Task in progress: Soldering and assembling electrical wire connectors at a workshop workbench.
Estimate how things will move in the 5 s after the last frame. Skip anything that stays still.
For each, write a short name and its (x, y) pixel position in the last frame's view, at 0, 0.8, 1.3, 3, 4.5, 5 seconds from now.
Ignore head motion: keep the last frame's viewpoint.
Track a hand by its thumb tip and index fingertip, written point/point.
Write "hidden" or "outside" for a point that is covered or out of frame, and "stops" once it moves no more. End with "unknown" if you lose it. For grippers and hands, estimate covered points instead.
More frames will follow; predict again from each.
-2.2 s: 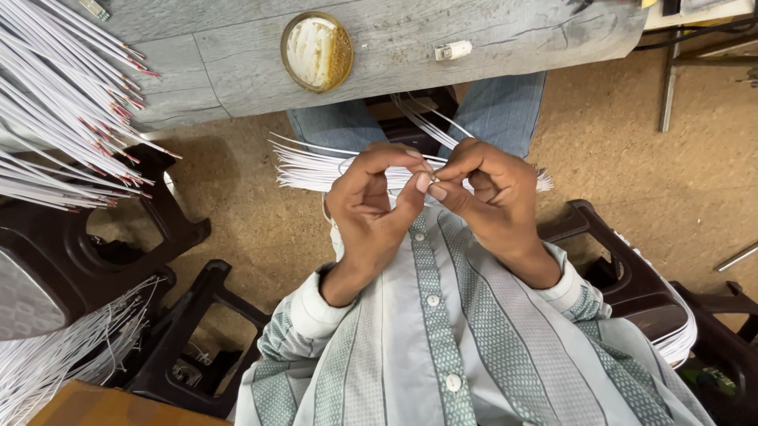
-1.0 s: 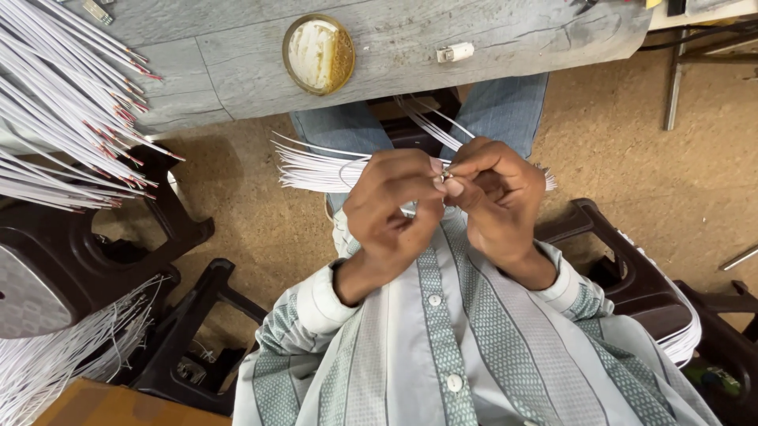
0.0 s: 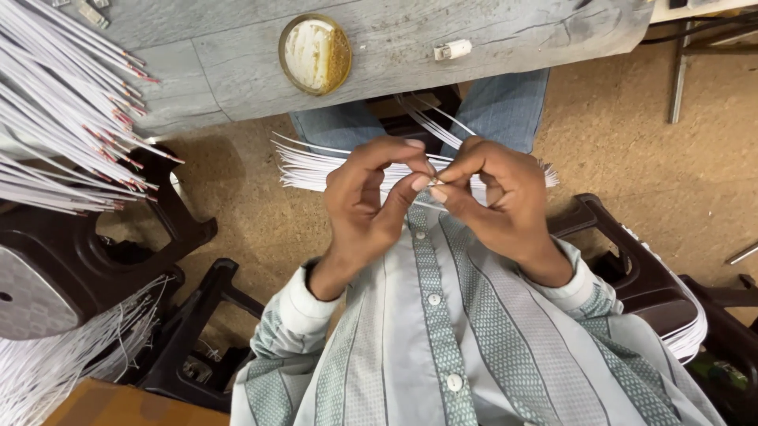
white cable: (429, 205) (435, 206) (424, 213) (425, 121) (438, 124) (443, 124)
left hand: (428, 178)/(424, 150) (433, 184)/(416, 133) (408, 159)/(376, 138) outside (432, 56)/(438, 44) (427, 54)/(440, 41)
right hand: (437, 191)/(448, 180) (441, 189)/(452, 182) (437, 189)/(444, 181) (510, 57)/(512, 56) (478, 72)/(489, 68) (476, 74)/(488, 72)

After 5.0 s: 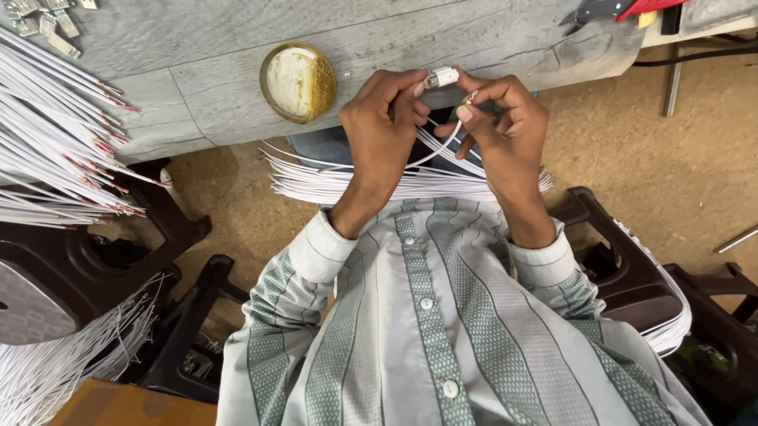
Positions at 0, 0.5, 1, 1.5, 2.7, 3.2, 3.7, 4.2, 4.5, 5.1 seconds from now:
white cable: (429, 157) (437, 153) (429, 192) (435, 210) (317, 170) (319, 171) (333, 165) (349, 136) (412, 138) (408, 121)
left hand: (411, 84)/(424, 72) (441, 160)/(438, 141) (421, 203)/(421, 188) (436, 221)/(434, 209) (299, 117)/(299, 112) (285, 108)/(292, 100) (302, 95)/(314, 89) (342, 137)/(343, 138) (435, 134)/(424, 126) (431, 116)/(422, 109)
right hand: (463, 106)/(475, 103) (448, 146)/(456, 141) (446, 191)/(453, 178) (441, 204)/(452, 199) (463, 146)/(471, 142) (475, 135)/(478, 138) (489, 128)/(492, 132) (723, 62)/(728, 51) (670, 33)/(675, 20) (593, 14)/(602, 4)

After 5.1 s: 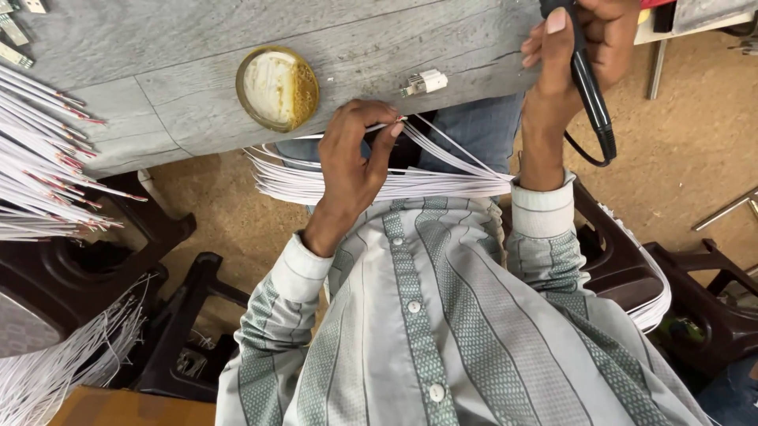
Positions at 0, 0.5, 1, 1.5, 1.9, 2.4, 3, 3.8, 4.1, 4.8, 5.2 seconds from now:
white cable: (373, 128) (285, 142) stops
black soldering iron: (578, 62) (582, 55) (487, 176) (463, 172) (458, 172) (459, 174) (456, 176) stops
left hand: (398, 122)/(387, 116) (397, 114)/(396, 102) (390, 109)/(399, 91) (393, 107)/(397, 93) (393, 107)/(397, 94) (392, 107)/(396, 94) (393, 109)/(396, 94) (394, 110)/(394, 94) (395, 111)/(395, 95) (390, 109)/(396, 94) (401, 109)/(396, 101)
right hand: (567, 13)/(578, 1) (575, 29)/(582, 7) (477, 166)/(500, 149) (444, 164)/(467, 146) (440, 164)/(461, 148) (441, 165)/(463, 151) (439, 167)/(459, 152) (438, 173)/(454, 157) (437, 171)/(451, 155) (441, 175)/(464, 163) (436, 172)/(459, 157)

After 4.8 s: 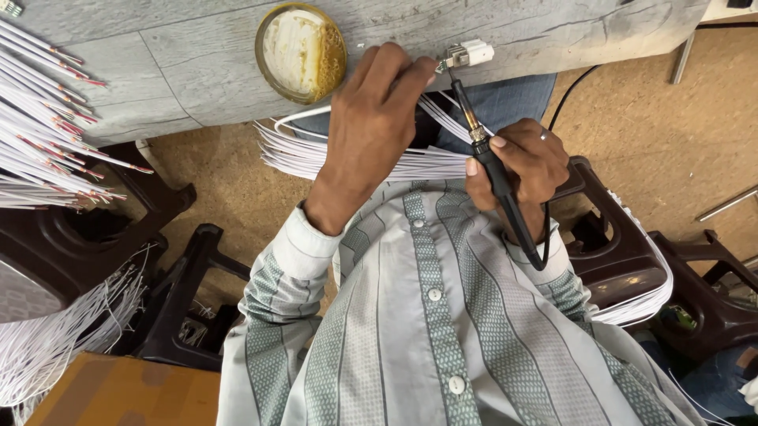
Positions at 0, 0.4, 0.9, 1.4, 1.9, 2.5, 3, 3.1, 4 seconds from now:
right hand: (472, 158)/(500, 146) (467, 154)/(495, 138) (465, 156)/(486, 140) (472, 151)/(501, 136) (466, 146)/(493, 131) (470, 146)/(495, 133) (482, 149)/(508, 134) stops

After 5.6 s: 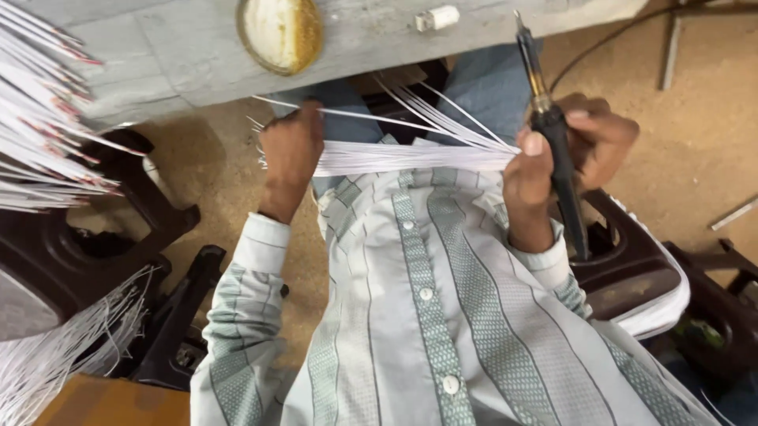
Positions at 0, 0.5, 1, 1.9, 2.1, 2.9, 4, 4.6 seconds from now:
white cable: (338, 112) (218, 218) hidden hidden hidden hidden hidden hidden
white cable: hidden hidden (352, 145) (309, 136) (302, 133) (335, 137) (312, 136) (321, 133)
red-handled wire stripper: hidden outside outside outside (653, 100) (465, 156) (426, 176) (431, 164)
left hand: (318, 118)/(318, 119) (113, 230)/(96, 229) (407, 177)/(420, 154) (407, 157)/(406, 150) (380, 153)/(380, 145) (423, 166)/(419, 151) (398, 155)/(397, 154) (409, 151)/(410, 137)

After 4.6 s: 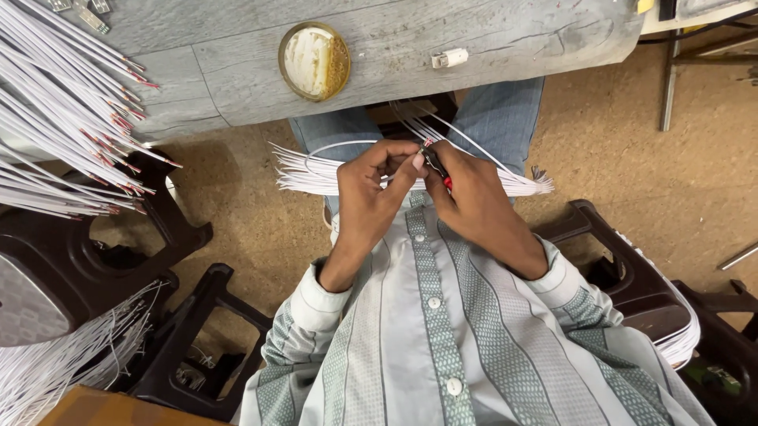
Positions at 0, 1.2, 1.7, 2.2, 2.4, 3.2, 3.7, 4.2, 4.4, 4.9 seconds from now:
white cable: (341, 143) (364, 143) (359, 135) (351, 130) (445, 142) (432, 175) (409, 158) (411, 158) (422, 161) (414, 156)
red-handled wire stripper: (438, 168) (437, 154) (592, 14) outside stops
left hand: (419, 161)/(419, 149) (414, 146)/(429, 162) (398, 163)/(421, 169) (413, 163)/(432, 158) (420, 171)/(418, 135) (416, 180)/(392, 140) (416, 193)/(404, 181) (420, 189)/(398, 171) (424, 187)/(401, 171) (417, 194)/(400, 172)
right hand: (430, 173)/(429, 151) (431, 152)/(429, 160) (603, 11)/outside (418, 188)/(416, 163) (436, 161)/(428, 150) (438, 183)/(429, 171) (429, 194)/(430, 184) (433, 200)/(438, 192) (439, 192)/(441, 187) (430, 200)/(434, 192)

